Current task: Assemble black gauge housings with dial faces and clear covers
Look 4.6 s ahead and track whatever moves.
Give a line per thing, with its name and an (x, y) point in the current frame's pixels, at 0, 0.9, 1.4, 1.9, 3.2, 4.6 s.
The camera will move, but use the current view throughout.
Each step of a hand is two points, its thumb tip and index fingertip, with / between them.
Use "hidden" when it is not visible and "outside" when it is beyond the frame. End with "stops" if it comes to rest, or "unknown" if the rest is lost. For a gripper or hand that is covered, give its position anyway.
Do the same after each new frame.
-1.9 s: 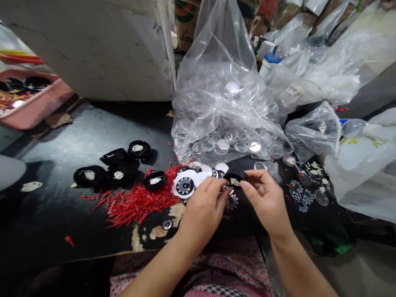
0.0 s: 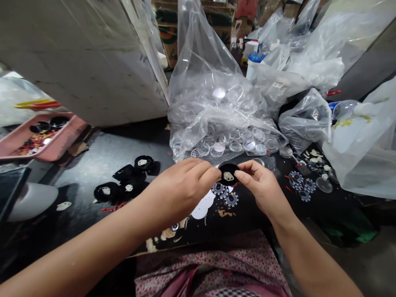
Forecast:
black gauge housing: (228, 173) (245, 177) (281, 182) (209, 212) (182, 215) (145, 224)
printed dial face: hidden hidden hidden hidden (185, 216) (145, 223)
left hand: (213, 179)/(215, 183) (234, 154)/(234, 155) (299, 113)/(295, 119) (200, 217)/(206, 205) (180, 220)/(185, 203) (138, 226)/(143, 215)
right hand: (235, 170)/(237, 169) (250, 175)/(254, 175) (290, 180)/(287, 180) (215, 213)/(216, 207) (185, 208)/(185, 208) (179, 202)/(180, 206)

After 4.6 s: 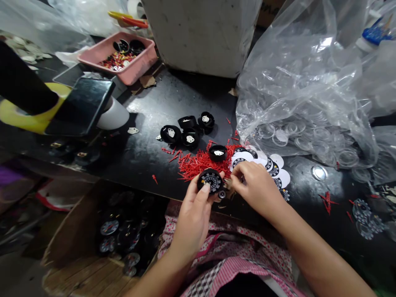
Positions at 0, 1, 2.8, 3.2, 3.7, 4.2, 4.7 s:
black gauge housing: (210, 182) (208, 188) (199, 183) (197, 188) (208, 184) (230, 181) (233, 185)
printed dial face: (210, 181) (210, 187) (200, 182) (198, 188) (209, 183) (231, 180) (235, 186)
left hand: (206, 181)/(208, 172) (206, 189)/(207, 181) (199, 185)/(198, 175) (198, 188)/(198, 179) (210, 185)/(215, 178) (229, 183)/(229, 172) (235, 191)/(237, 178)
right hand: (235, 175)/(236, 179) (234, 181)/(236, 185) (326, 200)/(329, 211) (227, 183)/(225, 185) (228, 185)/(228, 187) (239, 188)/(239, 194) (243, 190)/(245, 199)

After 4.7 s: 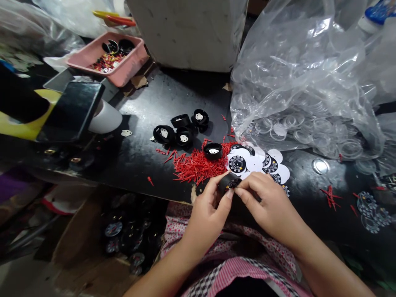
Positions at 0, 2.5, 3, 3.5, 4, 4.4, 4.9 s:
black gauge housing: (229, 183) hidden hidden (229, 225) hidden hidden hidden
black gauge housing: (163, 134) (163, 134) (163, 134) (163, 134) (163, 134) (161, 132) (180, 179)

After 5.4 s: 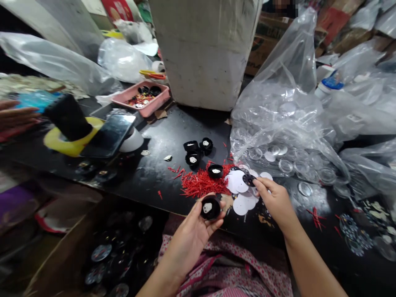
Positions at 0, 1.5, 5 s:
black gauge housing: (210, 207) (214, 221) hidden
printed dial face: (249, 179) (212, 221) hidden
left hand: (204, 201)/(215, 197) (217, 223)/(217, 209) unknown
right hand: (256, 182)/(251, 183) (229, 214)/(224, 209) unknown

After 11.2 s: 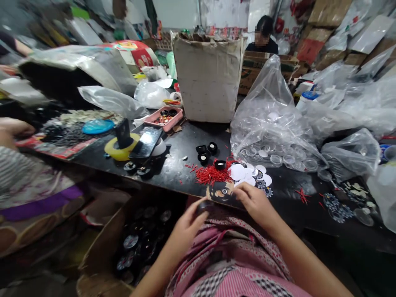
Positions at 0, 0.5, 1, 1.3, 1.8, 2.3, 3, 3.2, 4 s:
black gauge housing: (203, 158) (204, 153) (203, 168) (213, 178) (218, 175) (225, 178) (204, 182) (205, 180) (217, 176)
printed dial face: hidden hidden hidden (237, 174) (231, 184) (229, 184) (206, 186) (207, 184) (220, 180)
left hand: (203, 211)/(205, 198) (203, 160)/(206, 149) (194, 161)/(201, 161) (205, 176)/(216, 177) (213, 176)/(219, 174) (227, 185)/(228, 178) (205, 186)/(206, 184) (207, 182)/(208, 179) (220, 183)/(220, 178)
right hand: (235, 187)/(235, 194) (234, 194)/(234, 200) (239, 174)/(240, 168) (239, 175)/(238, 175) (234, 181)/(232, 177) (230, 179)/(233, 180) (222, 180)/(224, 182) (221, 182)/(223, 185) (224, 181)/(225, 185)

